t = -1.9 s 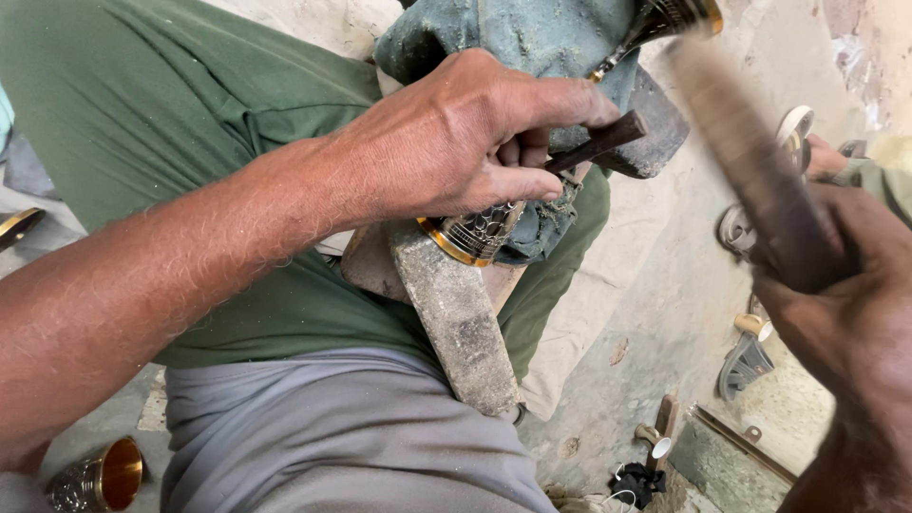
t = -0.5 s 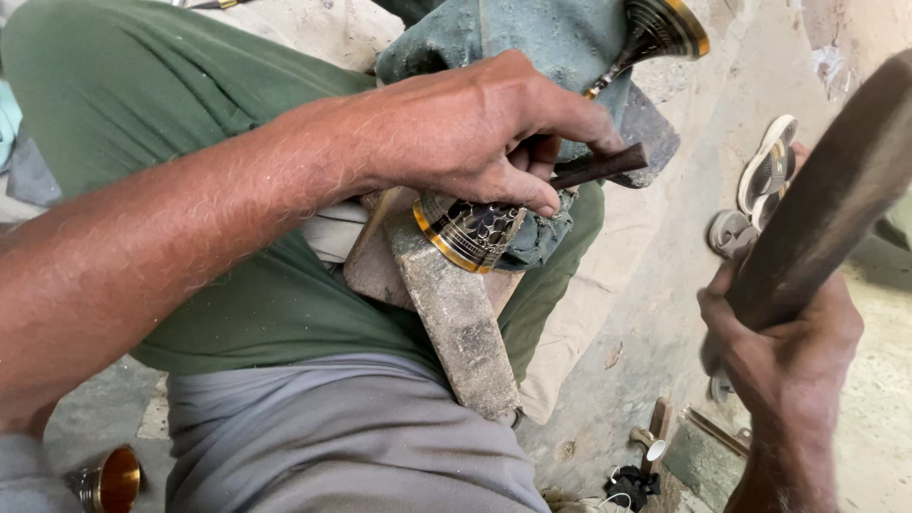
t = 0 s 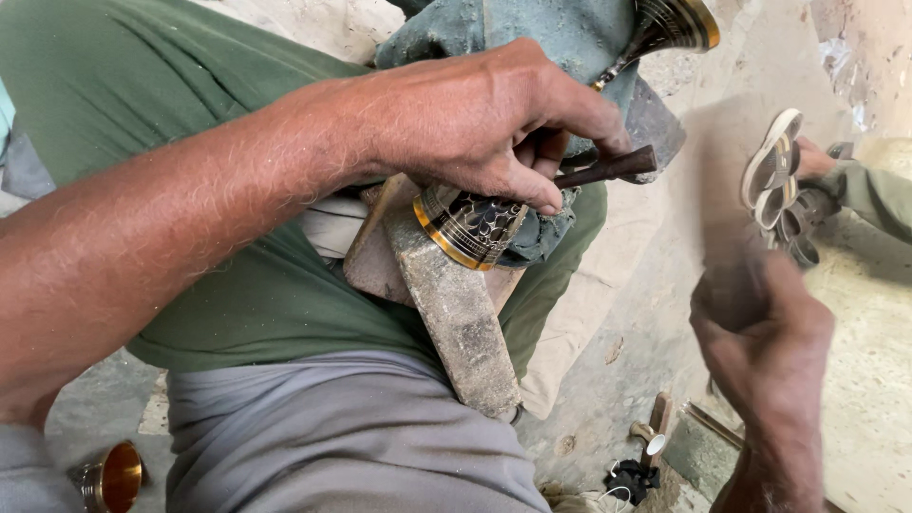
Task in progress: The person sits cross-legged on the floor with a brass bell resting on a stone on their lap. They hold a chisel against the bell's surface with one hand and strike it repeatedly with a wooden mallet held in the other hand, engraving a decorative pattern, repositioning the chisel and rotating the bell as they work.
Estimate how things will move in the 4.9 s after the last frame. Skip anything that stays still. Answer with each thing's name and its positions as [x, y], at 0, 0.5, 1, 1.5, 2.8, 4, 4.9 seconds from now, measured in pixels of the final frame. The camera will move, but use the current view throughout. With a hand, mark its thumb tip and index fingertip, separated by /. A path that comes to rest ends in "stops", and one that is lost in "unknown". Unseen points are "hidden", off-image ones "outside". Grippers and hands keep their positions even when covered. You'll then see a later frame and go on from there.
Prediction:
wooden mallet stick: [734, 221] [725, 224] [781, 223] [804, 298] [761, 309] [763, 139] [684, 163]
dark steel chisel: [598, 170] [599, 172] [604, 171] [624, 164] [591, 89] [527, 145] [535, 156]
left hand: [552, 208]/[622, 151] [553, 211]/[630, 154] [554, 211]/[636, 159] [567, 206]/[649, 152] [573, 162]/[577, 101] [520, 193]/[522, 126] [520, 208]/[532, 138]
right hand: [703, 286]/[727, 265] [697, 286]/[725, 270] [696, 287]/[727, 269] [698, 290]/[731, 281] [708, 290]/[727, 285] [745, 208]/[768, 147] [735, 239]/[747, 201]

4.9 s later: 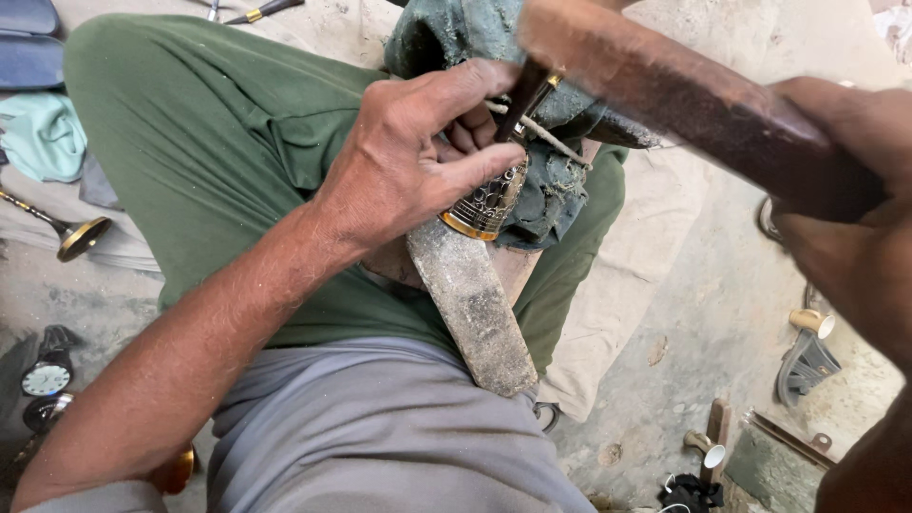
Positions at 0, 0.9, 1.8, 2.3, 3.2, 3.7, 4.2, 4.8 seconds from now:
wooden mallet stick: [698, 111] [699, 130] [742, 147] [785, 100] [904, 165] [778, 40] [689, 47] [826, 94]
dark steel chisel: [522, 97] [530, 109] [538, 112] [547, 86] [492, 57] [477, 62] [469, 79] [511, 97]
left hand: [513, 157]/[515, 77] [515, 167]/[532, 83] [515, 166]/[543, 81] [522, 148]/[552, 58] [499, 126]/[485, 50] [487, 120]/[462, 48] [486, 127]/[450, 75] [498, 151]/[510, 59]
right hand: [764, 186]/[774, 143] [728, 193]/[736, 158] [764, 196]/[783, 190] [750, 198]/[787, 147] [807, 166]/[808, 168] [826, 136]/[822, 134] [829, 125]/[844, 113] [778, 203]/[817, 170]

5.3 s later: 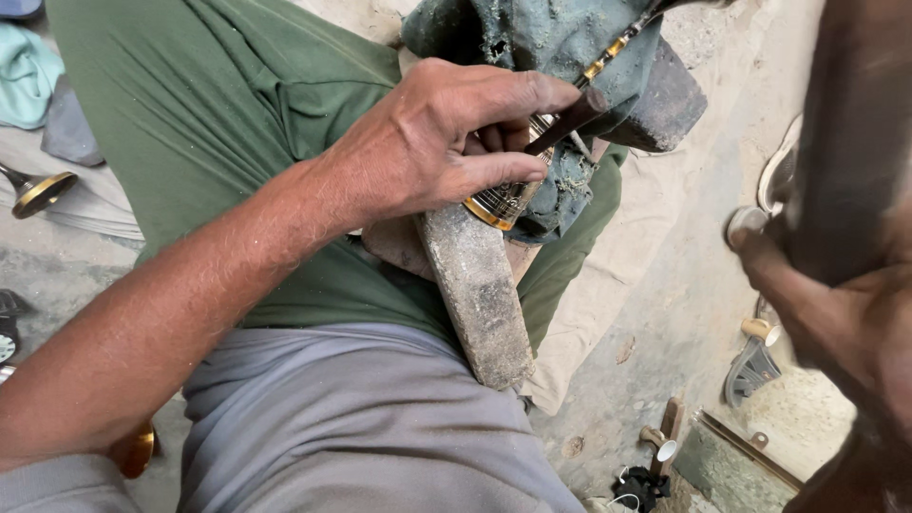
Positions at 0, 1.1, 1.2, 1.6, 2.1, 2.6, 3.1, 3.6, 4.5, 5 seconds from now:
wooden mallet stick: [851, 143] [852, 151] [719, 175] [727, 188] [722, 181] [860, 157] [855, 180] [832, 264] [765, 101] [828, 122]
dark steel chisel: [561, 124] [567, 135] [567, 138] [569, 139] [569, 142] [559, 104] [569, 122] [562, 86] [557, 91] [556, 93]
left hand: [538, 173]/[571, 95] [536, 181]/[594, 112] [535, 183]/[594, 113] [534, 182]/[593, 113] [540, 185]/[601, 114] [537, 156]/[576, 74] [539, 168]/[578, 86] [538, 152]/[566, 73] [541, 149]/[563, 60] [533, 148]/[551, 65]
right hand: [741, 256]/[772, 231] [711, 270]/[760, 247] [709, 271]/[759, 248] [712, 268]/[748, 241] [708, 277]/[753, 248] [740, 241]/[785, 212] [746, 229]/[775, 220] [765, 239]/[784, 238] [775, 211]/[792, 188] [767, 235]/[794, 217]

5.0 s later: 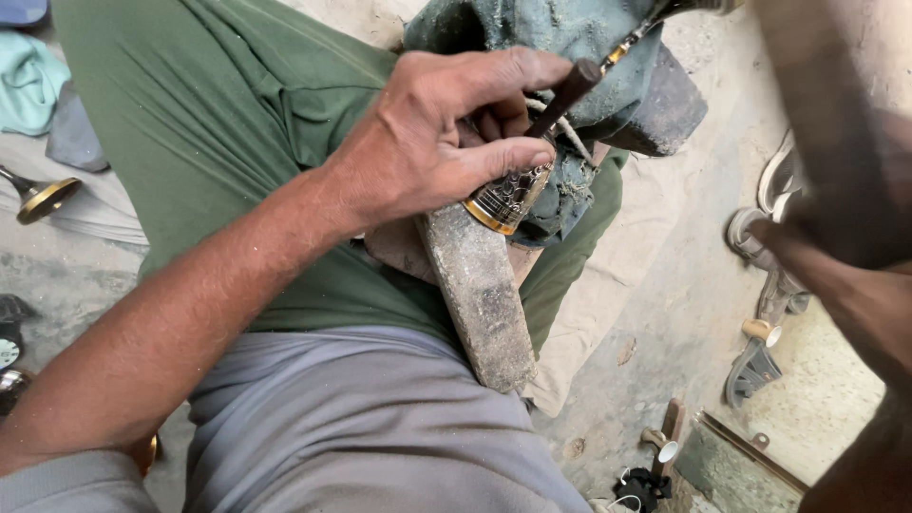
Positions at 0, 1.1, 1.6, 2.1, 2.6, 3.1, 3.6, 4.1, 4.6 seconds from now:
wooden mallet stick: [826, 128] [768, 226] [619, 216] [604, 219] [604, 233] [594, 224] stops
dark steel chisel: [561, 101] hidden hidden hidden hidden hidden [290, 11] stops
grey chisel with ridged head: hidden hidden hidden hidden [571, 111] [352, 27] outside hidden hidden
right hand: [767, 239]/[793, 221] [707, 222]/[748, 206] [563, 234]/[583, 228] [556, 235]/[572, 224] [554, 247]/[577, 231] [548, 240]/[566, 226] [552, 236]/[564, 224] stops

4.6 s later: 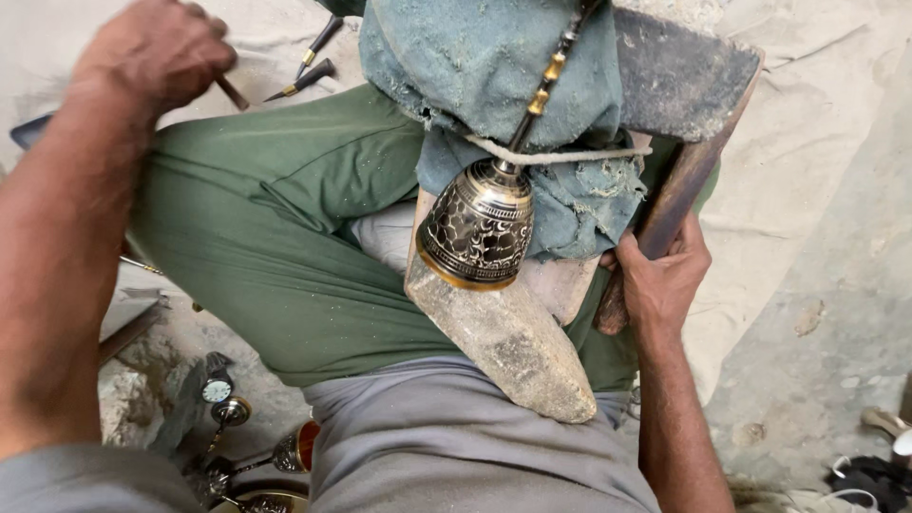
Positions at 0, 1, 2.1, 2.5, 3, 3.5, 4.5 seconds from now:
wooden mallet stick: [677, 197] [670, 204] [739, 273] [772, 279] [721, 279] [782, 277] [783, 292]
copper-brown chisel: [228, 90] [580, 161] [631, 223] [622, 207] [625, 224] [626, 219] [623, 229]
left hand: [222, 60]/[215, 60] [562, 229]/[595, 171] [588, 251]/[630, 212] [578, 237]/[641, 188] [571, 258]/[662, 188] [572, 251]/[640, 193] [569, 269]/[650, 209]
right hand: [626, 229]/[639, 208] [613, 241]/[635, 215] [645, 345]/[679, 295] [649, 349]/[688, 316] [660, 357]/[689, 316] [669, 348]/[700, 319] [656, 346]/[682, 326]

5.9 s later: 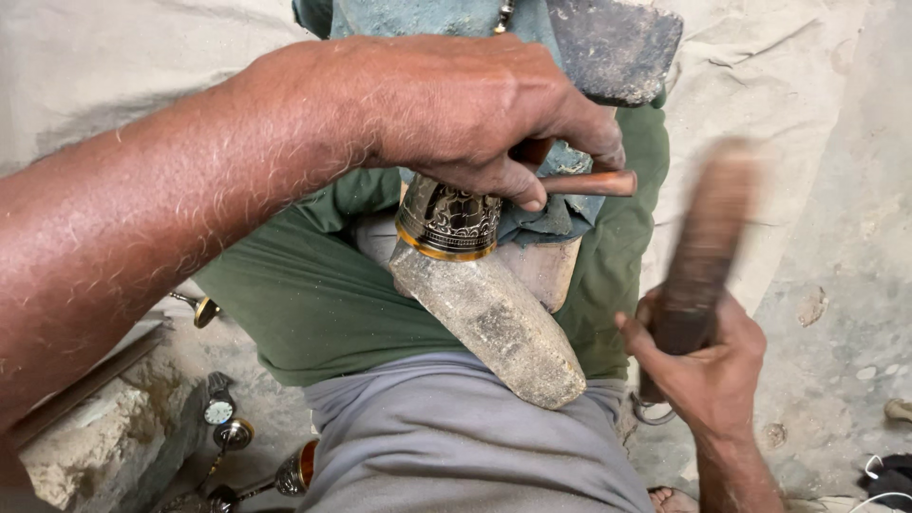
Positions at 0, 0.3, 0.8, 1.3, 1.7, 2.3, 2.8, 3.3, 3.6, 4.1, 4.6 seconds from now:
wooden mallet stick: [701, 264] [728, 262] [766, 295] [742, 246] [769, 279] [682, 275] [893, 140] [714, 138] [661, 155] [714, 197] [754, 158]
copper-brown chisel: [581, 184] [583, 184] [594, 166] [592, 170] [592, 168] [420, 62] [438, 166] [451, 173] [462, 183] [459, 187] [470, 178]
left hand: [533, 216]/[617, 164] [529, 213]/[612, 162] [542, 209]/[618, 151] [539, 205]/[620, 152] [531, 201]/[589, 153] [446, 99]/[419, 59] [480, 189]/[427, 138] [489, 194]/[438, 151] [489, 201]/[443, 161] [479, 214]/[446, 169] [496, 205]/[465, 151]
right hand: [627, 323]/[650, 308] [631, 322]/[652, 315] [648, 316]/[675, 300] [627, 304]/[646, 290] [673, 281]/[701, 271] [655, 283]/[662, 261] [764, 253]/[818, 177] [787, 221]/[810, 122] [806, 214]/[820, 107] [842, 257]/[824, 197] [783, 207]/[778, 153]

